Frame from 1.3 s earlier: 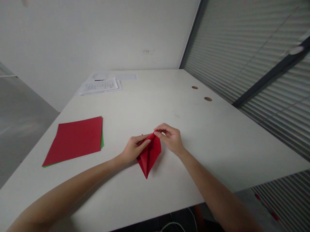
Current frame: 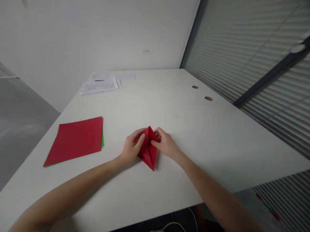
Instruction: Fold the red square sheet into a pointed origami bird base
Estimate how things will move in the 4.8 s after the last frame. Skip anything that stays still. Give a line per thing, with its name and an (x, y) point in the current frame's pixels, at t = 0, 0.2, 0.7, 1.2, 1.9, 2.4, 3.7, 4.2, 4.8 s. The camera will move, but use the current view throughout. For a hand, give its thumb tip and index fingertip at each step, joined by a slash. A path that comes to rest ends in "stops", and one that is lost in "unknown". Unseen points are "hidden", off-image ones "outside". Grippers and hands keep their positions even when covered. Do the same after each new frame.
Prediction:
folded red origami paper: (149, 148) (151, 149) (148, 148) (143, 145) stops
left hand: (145, 135)/(148, 130) (149, 140)/(150, 135) (143, 137)/(147, 132) (144, 137)/(146, 134) (146, 136)/(146, 135) (142, 138)/(147, 134) (148, 136)/(146, 131) (145, 140)/(147, 133) (143, 144)/(148, 133)
right hand: (152, 141)/(153, 137) (153, 141)/(153, 139) (152, 141)/(154, 140) (142, 146)/(144, 145) (142, 147)/(144, 135) (149, 139)/(149, 136) (144, 142)/(147, 136) (147, 142)/(145, 137) (149, 142)/(148, 138)

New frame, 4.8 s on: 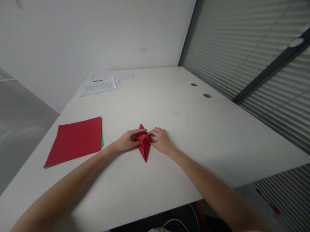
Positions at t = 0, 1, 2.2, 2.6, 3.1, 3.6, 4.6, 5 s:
folded red origami paper: (144, 143) (145, 143) (148, 142) (146, 147) (146, 146) (144, 152) (147, 153) (147, 152)
left hand: (142, 143)/(147, 131) (142, 144)/(148, 135) (144, 138)/(145, 135) (146, 136)/(149, 135) (145, 132)/(145, 134) stops
right hand: (149, 140)/(147, 137) (151, 141)/(147, 141) (152, 138)/(149, 136) (146, 141)/(145, 141) (151, 131)/(146, 135) (146, 136)/(145, 138) (149, 135)/(149, 133) (149, 134)/(150, 138)

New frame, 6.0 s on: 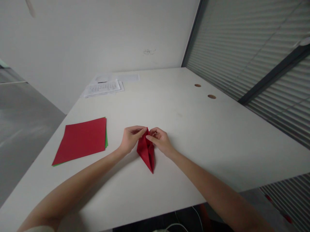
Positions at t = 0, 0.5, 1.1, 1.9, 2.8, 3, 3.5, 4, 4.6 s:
folded red origami paper: (147, 150) (147, 152) (146, 154) (149, 145) (151, 142) (150, 140) (149, 139) (146, 139) (149, 140)
left hand: (148, 129)/(147, 130) (148, 131)/(148, 133) (149, 130)/(146, 133) (146, 143)/(148, 139) (145, 139)/(146, 137) (145, 138)/(147, 132) (145, 135)/(146, 126) (144, 134)/(146, 131) (147, 142)/(150, 131)
right hand: (146, 136)/(149, 134) (146, 137)/(150, 135) (144, 139)/(149, 137) (152, 143)/(152, 141) (155, 139)/(154, 138) (153, 136)/(153, 137) (153, 137)/(150, 128) (151, 138)/(147, 127) (154, 138)/(148, 129)

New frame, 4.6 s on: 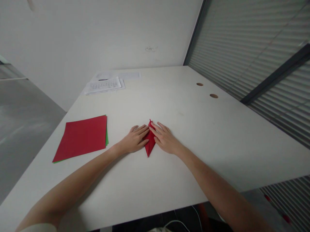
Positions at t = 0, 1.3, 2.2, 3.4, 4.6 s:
left hand: (148, 140)/(151, 129) (149, 159)/(156, 141) (155, 149)/(154, 144) (156, 143)/(159, 135) (156, 146)/(161, 138)
right hand: (155, 137)/(149, 128) (154, 141)/(154, 136) (155, 140)/(154, 134) (160, 139)/(162, 139) (165, 136)/(167, 138)

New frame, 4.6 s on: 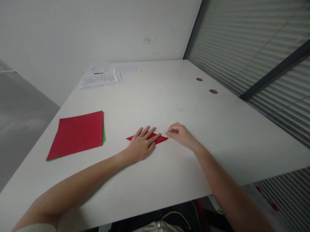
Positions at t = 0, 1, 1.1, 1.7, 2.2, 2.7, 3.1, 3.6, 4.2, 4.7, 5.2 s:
left hand: (155, 143)/(161, 134) (155, 143)/(161, 134) (156, 144)/(161, 134) (154, 142)/(159, 134) (154, 142)/(158, 134) (153, 140)/(155, 136) (154, 141)/(155, 136) (154, 141)/(155, 136) (154, 140)/(155, 136) (148, 144)/(151, 135) (131, 140)/(133, 132)
right hand: (165, 133)/(167, 135) (166, 137)/(166, 138) (166, 137)/(166, 138) (170, 134)/(169, 134) (165, 137)/(162, 138) (165, 142)/(163, 140) (165, 150)/(164, 140) (171, 141)/(169, 138) (159, 149)/(159, 139) (157, 153)/(156, 141) (159, 152)/(158, 141)

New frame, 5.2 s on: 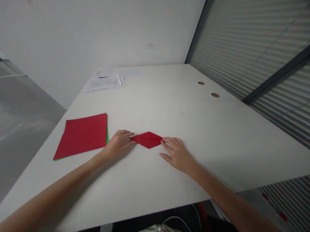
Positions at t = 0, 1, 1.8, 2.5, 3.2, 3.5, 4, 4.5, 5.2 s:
folded red origami paper: (148, 140) (162, 143) (162, 153) (161, 152) (156, 137) (155, 137) (155, 133) (162, 128) (161, 128)
left hand: (134, 141)/(136, 134) (153, 133)/(151, 122) (154, 129)/(156, 130) (153, 127)/(155, 128) (159, 136)/(159, 137) (158, 137)/(158, 138) (160, 140)/(158, 142) (162, 145)/(162, 145) (161, 145)/(159, 147)
right hand: (160, 153)/(160, 143) (163, 130)/(163, 131) (155, 138)/(157, 142) (155, 137)/(158, 141) (158, 131)/(161, 137) (157, 132)/(162, 138) (157, 131)/(162, 137) (162, 128)/(165, 133) (163, 127)/(167, 134)

